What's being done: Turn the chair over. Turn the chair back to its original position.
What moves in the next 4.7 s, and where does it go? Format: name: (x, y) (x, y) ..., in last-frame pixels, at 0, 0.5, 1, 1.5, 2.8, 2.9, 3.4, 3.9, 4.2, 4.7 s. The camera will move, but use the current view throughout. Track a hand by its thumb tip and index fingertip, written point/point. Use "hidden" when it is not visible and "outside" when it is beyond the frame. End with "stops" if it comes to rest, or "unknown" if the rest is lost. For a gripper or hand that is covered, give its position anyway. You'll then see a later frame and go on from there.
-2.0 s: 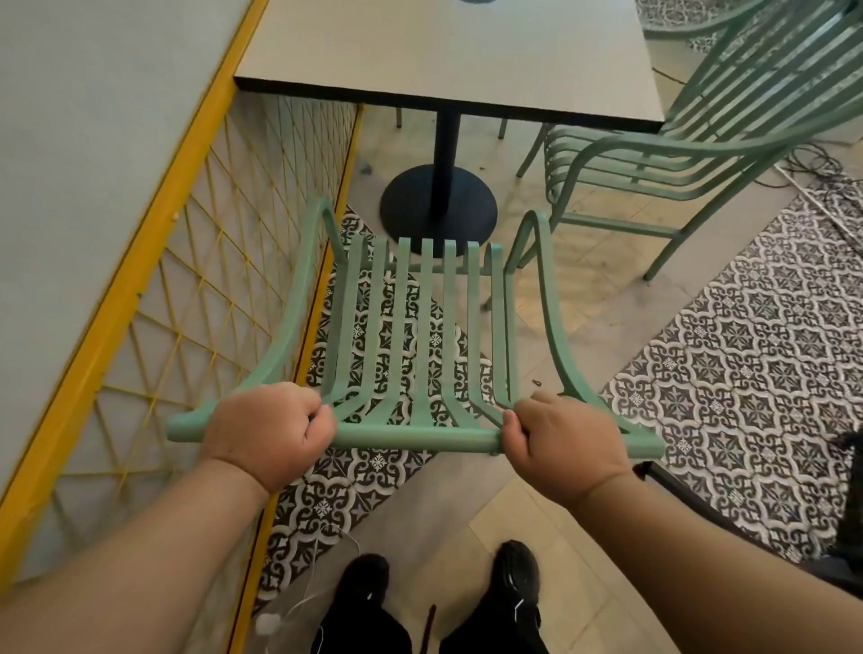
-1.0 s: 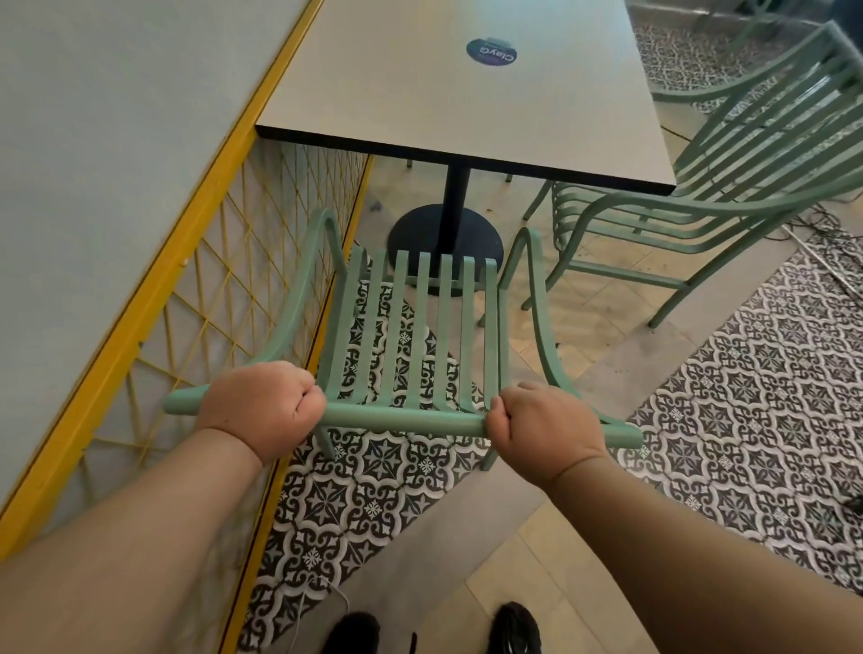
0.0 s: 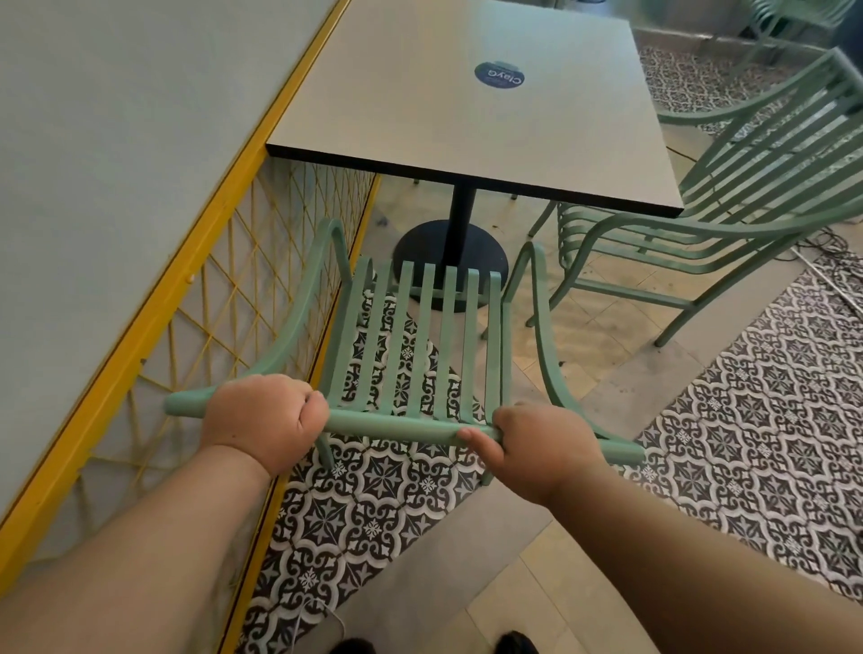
green slatted armchair: (411, 364) (405, 332) (399, 314) (407, 309) (491, 345) stops
left hand: (315, 389)/(296, 421) (311, 332)/(295, 360) (299, 304)/(283, 329) (322, 307)/(316, 307) outside outside outside outside outside outside
right hand: (455, 428)/(505, 450) (456, 346)/(487, 385) (434, 318)/(468, 357) (462, 338)/(485, 330) outside outside outside outside outside outside

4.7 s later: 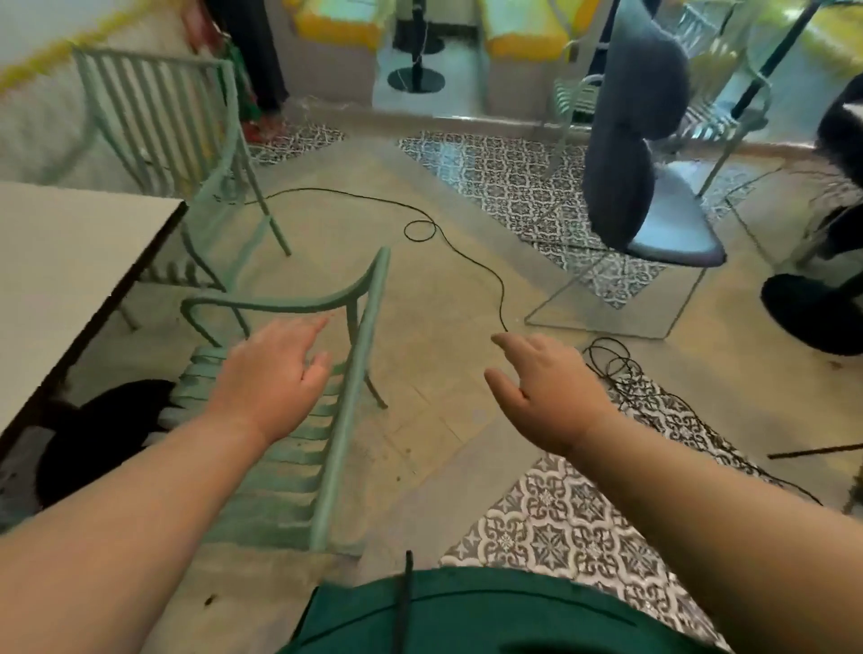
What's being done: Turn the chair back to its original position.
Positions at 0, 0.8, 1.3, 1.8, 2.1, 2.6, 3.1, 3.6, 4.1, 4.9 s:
green slatted armchair: (283, 432) (283, 432) (283, 432) (283, 432) (282, 419) (276, 417) (240, 416) (211, 416) (185, 414) (186, 406)
left hand: (322, 353)/(322, 322) (211, 363)/(180, 349) (317, 388)/(279, 402) (319, 421)/(294, 435) (321, 416)/(344, 444) (303, 426)/(320, 447) (255, 429)/(273, 449) (219, 420)/(233, 448) (172, 426)/(192, 449) (171, 433)/(195, 447)
right hand: (490, 367)/(498, 337) (370, 276)/(357, 262) (369, 265)/(348, 258) (346, 305)/(334, 303) (347, 311)/(374, 306) (339, 307)/(360, 303) (302, 304)/(324, 301) (264, 302)/(287, 299) (235, 301)/(260, 299) (234, 309)/(260, 301)

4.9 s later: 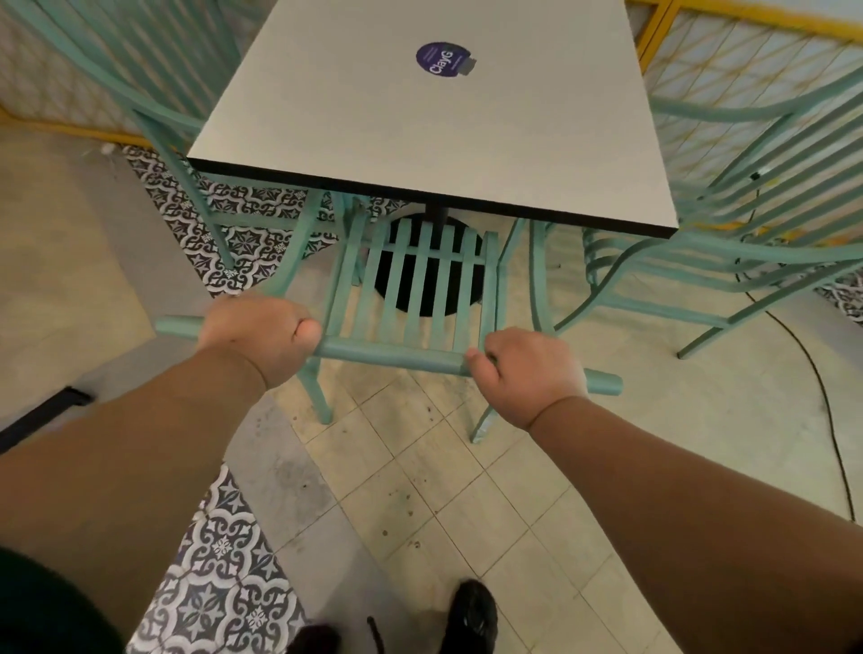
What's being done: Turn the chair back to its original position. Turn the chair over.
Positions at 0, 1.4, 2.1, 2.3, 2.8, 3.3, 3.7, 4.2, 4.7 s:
green slatted armchair: (409, 307) (733, 208) stops
left hand: (301, 314)/(287, 343) outside outside outside outside outside outside outside outside
right hand: (472, 343)/(499, 372) outside outside outside outside outside outside outside outside

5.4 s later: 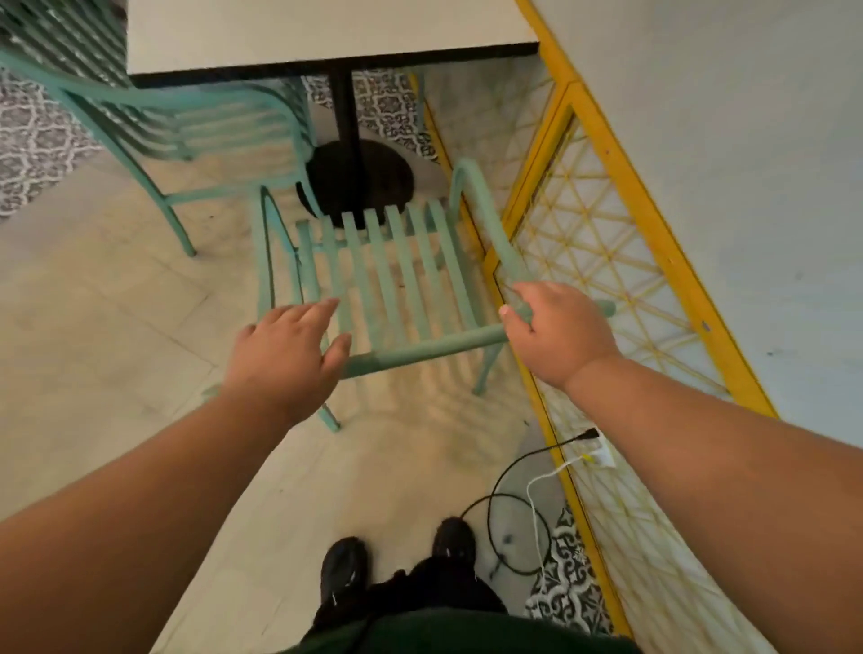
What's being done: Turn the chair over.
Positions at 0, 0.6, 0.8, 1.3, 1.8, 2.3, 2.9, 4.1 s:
green slatted armchair: (391, 303) (391, 303) (389, 307) (382, 272) (382, 264) (378, 252) (380, 210) (382, 168)
left hand: (346, 331)/(332, 296) (372, 337)/(351, 345) (391, 352)/(342, 378) (373, 285)/(333, 325) (375, 284)/(334, 279) (358, 297)/(294, 322) (363, 234)/(303, 260) (387, 199)/(335, 217)
right hand: (506, 307)/(520, 299) (460, 304)/(482, 318) (457, 312)/(501, 334) (451, 262)/(487, 286) (434, 273)/(473, 274) (432, 277)/(485, 274) (432, 220)/(481, 223) (420, 187)/(473, 190)

